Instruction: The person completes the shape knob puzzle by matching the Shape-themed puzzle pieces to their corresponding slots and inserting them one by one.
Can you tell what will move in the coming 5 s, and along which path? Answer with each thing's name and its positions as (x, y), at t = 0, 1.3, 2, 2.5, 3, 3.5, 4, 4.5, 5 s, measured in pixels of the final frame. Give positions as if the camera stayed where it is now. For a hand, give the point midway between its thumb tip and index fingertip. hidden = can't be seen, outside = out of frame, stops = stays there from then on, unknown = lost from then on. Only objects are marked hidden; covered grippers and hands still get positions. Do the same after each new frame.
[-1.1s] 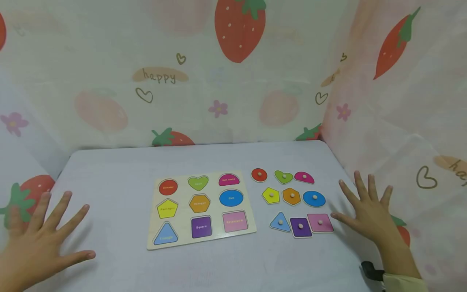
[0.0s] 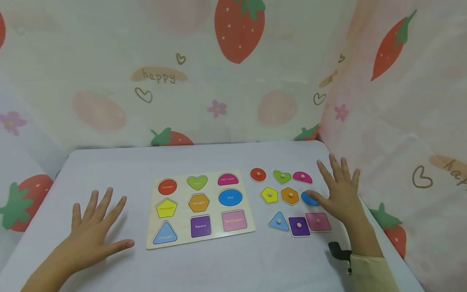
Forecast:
red circle puzzle piece: (258, 174) (258, 174) (258, 174) (258, 174) (258, 174) (258, 175) (258, 177) (258, 171) (247, 168)
left hand: (137, 215) (154, 214) (156, 221) (159, 223) stops
right hand: (303, 175) (267, 150) (258, 156) (254, 162) (252, 169) (252, 172) (253, 173) (252, 168) (243, 166)

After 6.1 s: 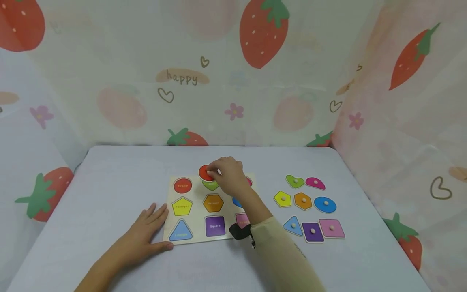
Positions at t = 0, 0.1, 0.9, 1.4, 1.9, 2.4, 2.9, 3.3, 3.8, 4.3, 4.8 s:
red circle puzzle piece: (208, 173) (204, 174) (183, 184) stops
right hand: (206, 170) (203, 172) (184, 179) (184, 180) (183, 180) (183, 180) (182, 180) (182, 181) (190, 180) (206, 182) (217, 183)

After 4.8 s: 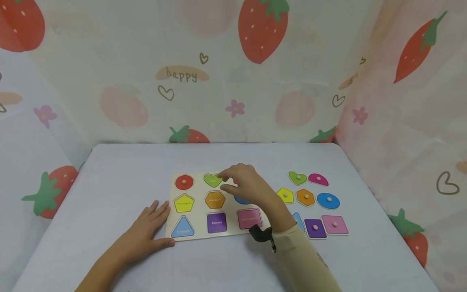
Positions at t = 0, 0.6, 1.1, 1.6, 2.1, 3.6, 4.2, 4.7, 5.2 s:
green heart puzzle piece: (298, 178) (298, 178) (298, 178) (298, 178) (298, 178) (294, 176) (287, 164) (271, 161) (240, 163)
right hand: (218, 181) (247, 160) (268, 153) (281, 154) (288, 162) (289, 173) (281, 162) (267, 159) (238, 161)

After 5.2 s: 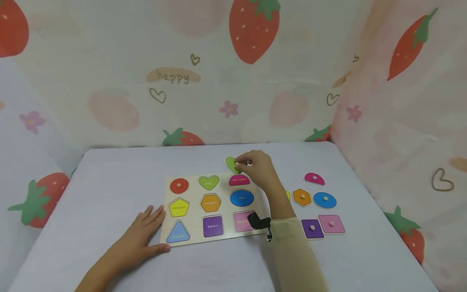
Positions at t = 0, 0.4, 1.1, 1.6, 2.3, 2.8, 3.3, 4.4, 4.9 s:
green heart puzzle piece: (234, 165) (216, 175) (207, 181) stops
right hand: (233, 163) (215, 171) (207, 177) (206, 177) (206, 178) (207, 178) (208, 175) (238, 164) (255, 160)

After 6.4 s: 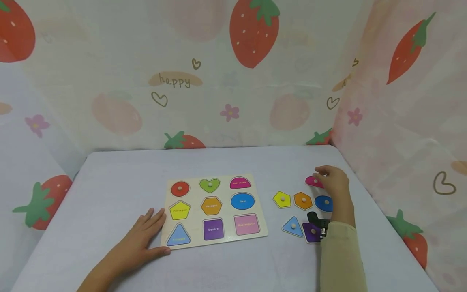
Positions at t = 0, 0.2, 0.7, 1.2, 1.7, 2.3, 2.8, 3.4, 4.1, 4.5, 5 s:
magenta semicircle puzzle piece: (314, 182) (314, 182) (315, 181) (314, 181) (313, 173) (294, 166) (275, 165) (250, 171) (240, 180) stops
right hand: (307, 170) (306, 173) (306, 177) (307, 177) (305, 170) (288, 163) (269, 163) (247, 168) (238, 176) (235, 179) (234, 178)

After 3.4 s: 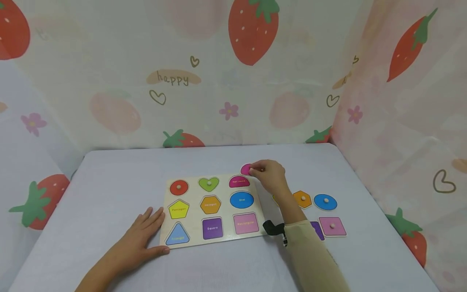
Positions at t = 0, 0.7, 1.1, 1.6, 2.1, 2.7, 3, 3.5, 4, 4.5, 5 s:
magenta semicircle puzzle piece: (250, 170) (240, 179) stops
right hand: (247, 167) (237, 175) (234, 178) (233, 177) (234, 177) (234, 177) (234, 177) (234, 177) (234, 177) (243, 174) (266, 182)

